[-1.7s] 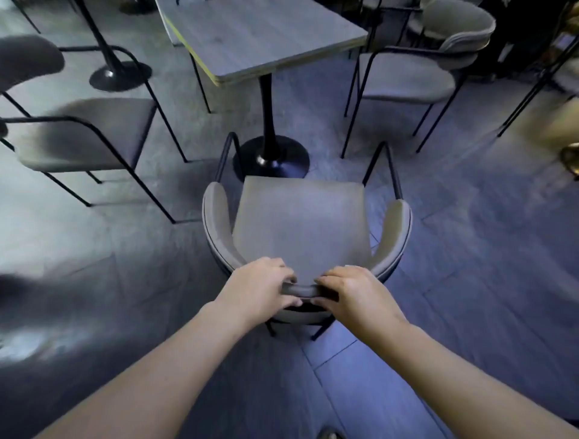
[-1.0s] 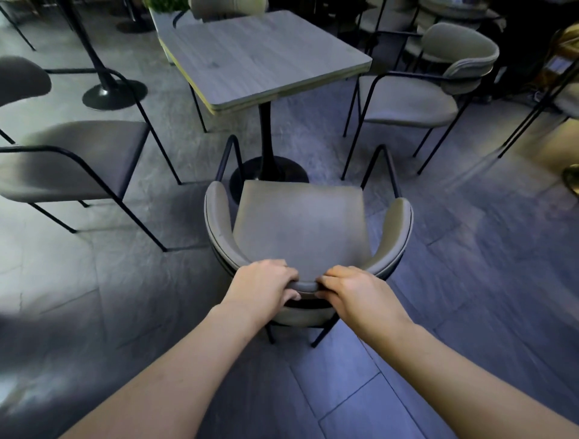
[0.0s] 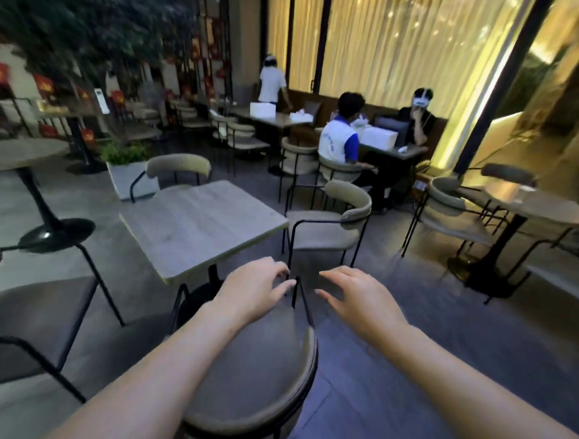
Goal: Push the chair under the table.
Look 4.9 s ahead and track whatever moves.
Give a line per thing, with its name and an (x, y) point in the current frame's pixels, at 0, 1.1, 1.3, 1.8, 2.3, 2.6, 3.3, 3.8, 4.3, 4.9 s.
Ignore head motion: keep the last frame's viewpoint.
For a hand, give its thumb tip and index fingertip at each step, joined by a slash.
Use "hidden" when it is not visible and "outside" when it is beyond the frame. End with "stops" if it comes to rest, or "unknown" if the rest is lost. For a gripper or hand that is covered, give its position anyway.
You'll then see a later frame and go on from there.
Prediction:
grey padded armchair with black metal frame: (330, 224) (330, 224) (330, 224) (330, 224) (330, 224) (330, 224) (330, 224) (333, 216) (333, 212) (314, 209)
left hand: (301, 276)/(293, 270) (424, 129)/(419, 130) (415, 124)/(410, 124) (395, 116)/(389, 116) (354, 114)/(348, 114) (339, 114)/(333, 114) (358, 173)/(354, 175) (365, 191)/(361, 194) (362, 196)/(362, 197) (336, 196)/(334, 199)
right hand: (322, 287)/(325, 270) (450, 127)/(446, 122) (438, 121)/(435, 116) (412, 112)/(406, 110) (366, 110)/(360, 108) (345, 111)/(339, 109) (354, 169)/(351, 171) (362, 189)/(358, 191) (357, 191)/(355, 194) (334, 193)/(332, 196)

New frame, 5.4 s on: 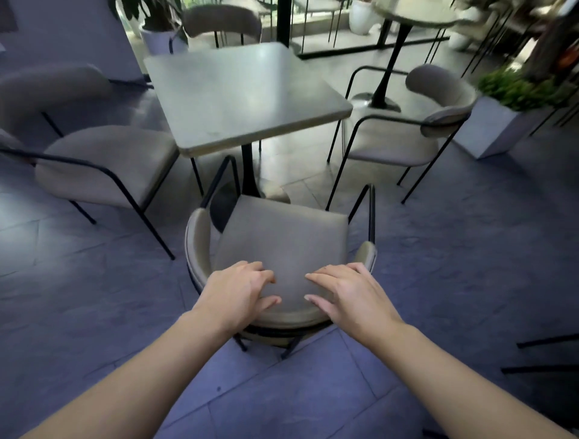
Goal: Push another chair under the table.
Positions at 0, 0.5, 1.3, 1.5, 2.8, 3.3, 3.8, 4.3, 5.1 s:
grey padded armchair with black metal frame: (403, 131) (403, 131) (403, 131) (403, 131) (403, 131) (403, 131) (403, 131) (402, 131) (379, 131)
left hand: (284, 289)/(274, 272) outside outside outside outside outside (494, 21)/(486, 25) (473, 88)/(467, 92) (446, 90)/(445, 94)
right hand: (311, 290)/(311, 274) outside outside outside outside outside (490, 11)/(481, 13) (466, 84)/(459, 87) (439, 83)/(434, 86)

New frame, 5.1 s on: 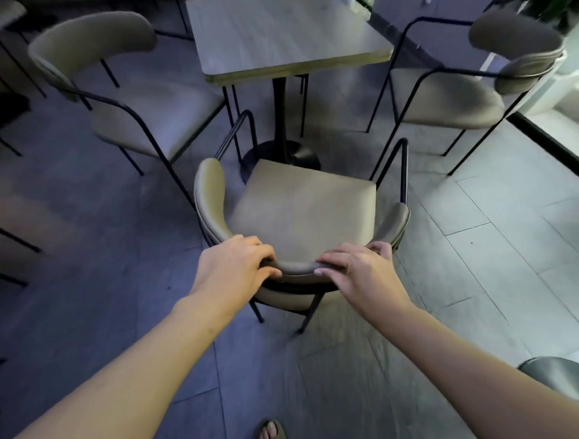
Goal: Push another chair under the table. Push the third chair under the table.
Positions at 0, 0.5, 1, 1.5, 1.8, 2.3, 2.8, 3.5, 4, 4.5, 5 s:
grey padded armchair with black metal frame: (300, 226) (299, 200) (317, 192) stops
grey padded armchair with black metal frame: (461, 89) (461, 89) (461, 89) (461, 89) (461, 89) (461, 89) (461, 89) (461, 89) (461, 89) (482, 74) (493, 65)
left hand: (280, 266)/(270, 264) (279, 219)/(270, 218) (317, 106)/(306, 100) outside outside outside outside outside outside outside/(573, 35) (569, 40)/(564, 43)
right hand: (318, 267)/(319, 262) (314, 221)/(315, 219) (362, 102)/(368, 87) outside outside outside outside outside outside (576, 34)/(559, 40) (568, 33)/(558, 38)

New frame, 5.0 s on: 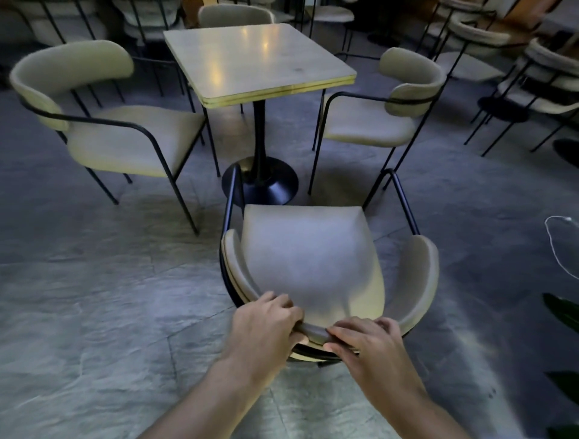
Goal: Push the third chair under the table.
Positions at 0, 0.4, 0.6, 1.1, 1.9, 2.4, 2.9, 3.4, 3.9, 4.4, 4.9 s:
grey padded armchair with black metal frame: (318, 276) (321, 238) (320, 213) (321, 178) (360, 7) (360, 7) (360, 7) (360, 7) (391, 92) (387, 106) (383, 103)
left hand: (306, 341)/(296, 330) (312, 279)/(303, 273) (310, 244)/(304, 237) (311, 204)/(308, 195) outside outside (335, 110)/(324, 102) (336, 194)/(323, 184) (341, 212)/(322, 205) (340, 215)/(321, 211) (360, 211)/(342, 204)
right hand: (329, 341)/(328, 334) (331, 283)/(330, 279) (330, 243)/(329, 241) (328, 211)/(328, 205) outside outside (349, 110)/(347, 106) (351, 204)/(351, 196) (354, 212)/(353, 208) (353, 212)/(353, 209) (373, 197)/(371, 195)

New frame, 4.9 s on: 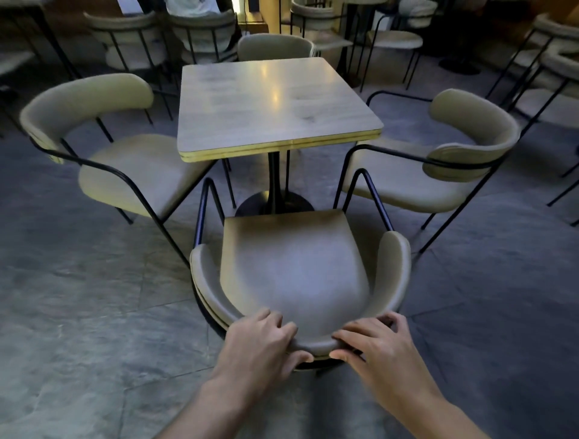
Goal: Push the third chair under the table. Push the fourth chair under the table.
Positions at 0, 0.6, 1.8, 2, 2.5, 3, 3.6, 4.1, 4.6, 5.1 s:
grey padded armchair with black metal frame: (125, 163) (125, 163) (125, 163) (125, 163) (125, 163) (125, 163) (125, 163) (125, 163) (125, 163) (116, 142)
grey padded armchair with black metal frame: (297, 281) (301, 260) (229, 218) stops
left hand: (309, 366)/(283, 351) (333, 324)/(304, 312) outside outside outside outside outside outside outside (46, 81)/(66, 86)
right hand: (335, 348)/(338, 336) (353, 314)/(352, 302) outside outside outside outside outside outside outside (36, 89)/(41, 94)

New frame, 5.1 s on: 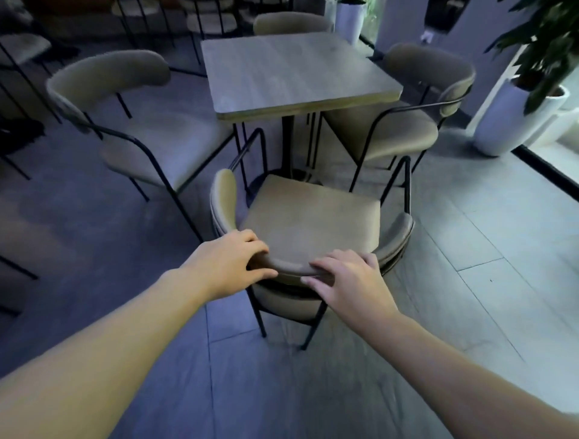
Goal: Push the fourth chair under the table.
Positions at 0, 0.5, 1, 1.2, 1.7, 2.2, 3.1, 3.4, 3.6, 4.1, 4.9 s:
grey padded armchair with black metal frame: (309, 235) (313, 224) (397, 204) (410, 197) (417, 188) (443, 107) hidden hidden hidden hidden hidden
left hand: (277, 270)/(270, 248) (290, 265)/(266, 252) (392, 251)/(357, 255) (413, 241)/(379, 247) (416, 236)/(382, 239) (259, 33)/(234, 34) outside outside outside outside outside
right hand: (304, 280)/(313, 269) (314, 272)/(320, 270) (414, 248)/(409, 247) (432, 236)/(424, 235) (436, 234)/(422, 223) outside outside outside outside outside outside

